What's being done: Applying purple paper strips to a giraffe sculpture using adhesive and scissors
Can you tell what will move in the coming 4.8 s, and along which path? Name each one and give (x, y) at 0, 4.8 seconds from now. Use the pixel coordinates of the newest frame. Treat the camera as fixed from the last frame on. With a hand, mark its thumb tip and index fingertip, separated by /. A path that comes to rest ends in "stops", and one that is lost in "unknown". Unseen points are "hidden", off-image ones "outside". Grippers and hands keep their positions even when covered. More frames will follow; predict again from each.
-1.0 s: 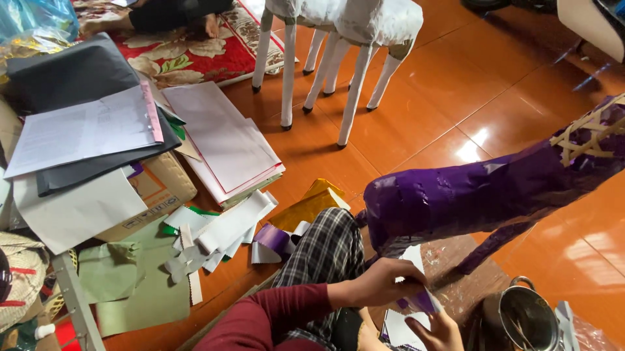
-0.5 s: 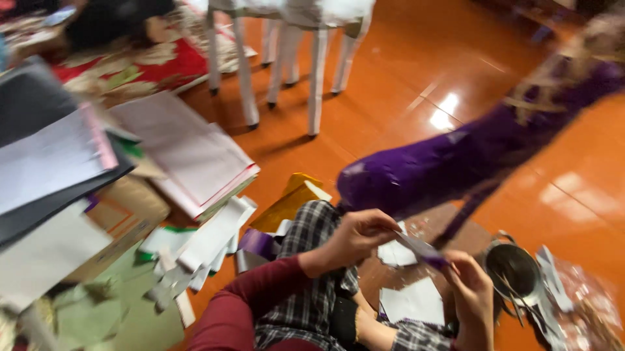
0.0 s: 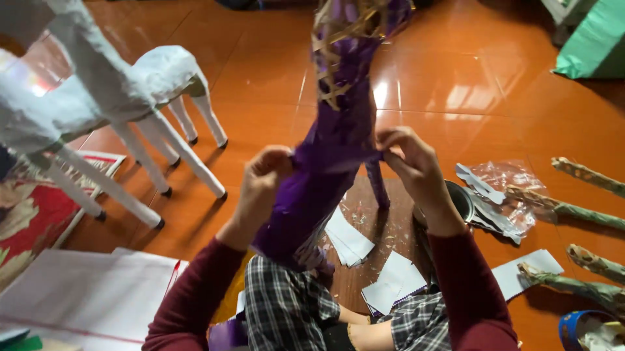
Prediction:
right hand: (378, 157)/(376, 151) (395, 256)/(394, 244)

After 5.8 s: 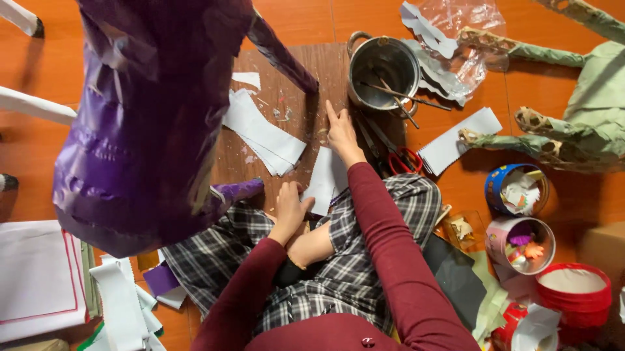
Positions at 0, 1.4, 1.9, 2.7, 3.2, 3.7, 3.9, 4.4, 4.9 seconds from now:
purple paper strip with white back: (321, 180) (301, 164) (302, 172) (303, 168) (303, 171) (304, 171) (307, 173) (303, 170) (293, 156)
wooden glue stick: (406, 97) (377, 111) (344, 181) (307, 205) (312, 168) (311, 151) (294, 156) (396, 84) (388, 127)
left hand: (315, 201)/(301, 191) (299, 170)/(296, 165) (300, 174)/(298, 171) (296, 174)/(297, 175) (297, 176)/(298, 176) (299, 180)/(300, 180) (300, 180)/(300, 180) (296, 178)/(305, 176) (286, 171)/(287, 176)
right hand: (329, 133)/(327, 104) (381, 136)/(380, 129) (353, 171)/(345, 163) (340, 231)/(332, 219) (344, 197)/(335, 183) (338, 177)/(328, 164) (324, 178)/(316, 167) (409, 113)/(404, 107) (316, 166)/(310, 162)

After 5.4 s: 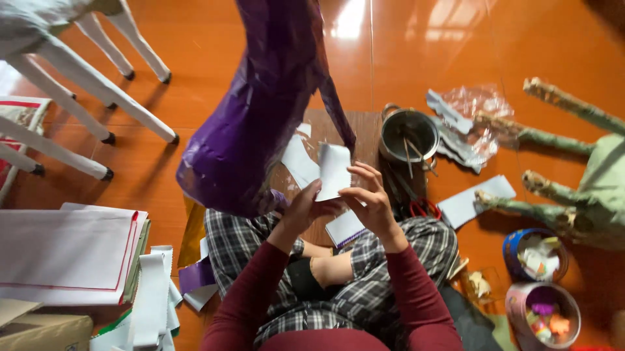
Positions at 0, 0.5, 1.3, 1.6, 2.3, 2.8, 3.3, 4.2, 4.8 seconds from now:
purple paper strip with white back: (334, 172) (320, 162) (279, 28) (280, 35) (282, 34) (273, 26) (275, 23) hidden hidden
purple paper strip with white back: hidden hidden hidden hidden hidden hidden hidden (342, 181) (355, 197)
wooden glue stick: (407, 152) (407, 152) (407, 152) (407, 152) (407, 152) (407, 152) (407, 152) (407, 152) (405, 132)
left hand: (319, 181)/(323, 178) (299, 158)/(301, 149) outside outside outside (287, 55)/outside (299, 63)/outside (300, 154)/(306, 152) (340, 213)/(335, 201)
right hand: (341, 193)/(339, 191) (331, 184)/(333, 164) (310, 26)/(312, 26) (309, 24)/(313, 22) (320, 9)/(303, 28) (305, 8)/outside outside (354, 156)/(352, 149) (403, 154)/(407, 143)

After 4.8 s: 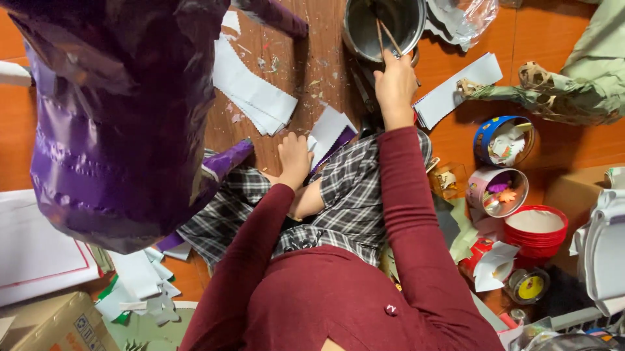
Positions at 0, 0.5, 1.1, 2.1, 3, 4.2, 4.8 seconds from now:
purple paper strip with white back: (325, 132) (321, 134) (285, 132) (283, 134) (284, 134) (263, 135) (247, 145)
wooden glue stick: (381, 41) (364, 68) (345, 139) (285, 184) (284, 122) (362, 110) (362, 110)
left hand: (311, 155)/(302, 144) (308, 152)/(306, 143) (280, 141)/(278, 133) (275, 140)/(278, 138) (280, 156)/(276, 149) (257, 147)/(256, 141) (193, 193)/(189, 188)
right hand: (379, 72)/(383, 54) (362, 114)/(369, 97) (355, 129)/(348, 118) (326, 204)/(315, 193) (316, 149)/(304, 134) (291, 142)/(285, 133) (278, 103)/(269, 89)

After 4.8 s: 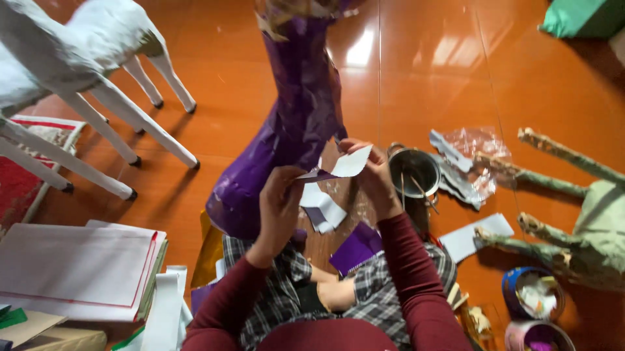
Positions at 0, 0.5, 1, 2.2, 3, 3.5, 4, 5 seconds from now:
purple paper strip with white back: (337, 168) (305, 42) (305, 43) (301, 37) hidden hidden hidden hidden
purple paper strip with white back: (330, 213) (330, 213) (330, 213) (330, 213) (330, 213) (330, 213) (341, 165) (338, 196)
wooden glue stick: (402, 190) (402, 190) (402, 190) (402, 190) (402, 190) (402, 190) (402, 190) (403, 173)
left hand: (302, 180)/(304, 173) (256, 16)/(268, 20) (279, 17)/(282, 20) (249, 23)/(290, 34) (239, 70)/(246, 65) (345, 253)/(350, 243) (338, 236)/(340, 229) (330, 212)/(325, 205)
right hand: (357, 157)/(352, 151) (344, 45)/(344, 45) (334, 42)/(336, 49) (341, 16)/outside (362, 91)/(371, 70) (351, 238)/(348, 232) (335, 198)/(337, 193) (400, 208)/(403, 200)

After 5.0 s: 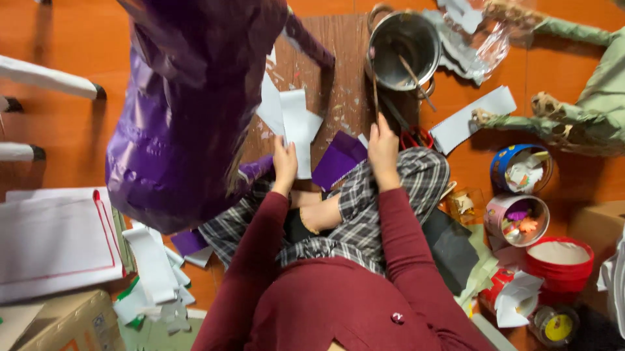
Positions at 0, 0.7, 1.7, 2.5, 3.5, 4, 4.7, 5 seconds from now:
purple paper strip with white back: (296, 132) (292, 96) stops
purple paper strip with white back: (337, 161) (341, 160) (305, 133) (306, 128) (305, 137) (306, 138) (310, 152) (305, 170)
wooden glue stick: (375, 90) (377, 107) (322, 139) (315, 172) (300, 126) (407, 95) stops
left hand: (292, 143)/(285, 135) (335, 149)/(336, 134) (309, 152)/(294, 145) (304, 150)/(302, 145) (300, 155)/(297, 152) (302, 155)/(299, 152) (298, 151)/(309, 145) (303, 169)/(299, 152)
right hand: (374, 126)/(376, 114) (362, 128)/(359, 125) (346, 163)/(342, 148) (350, 193)/(341, 184) (334, 156)/(320, 142) (348, 153)/(338, 140) (319, 162)/(318, 159) (329, 168)/(322, 164)

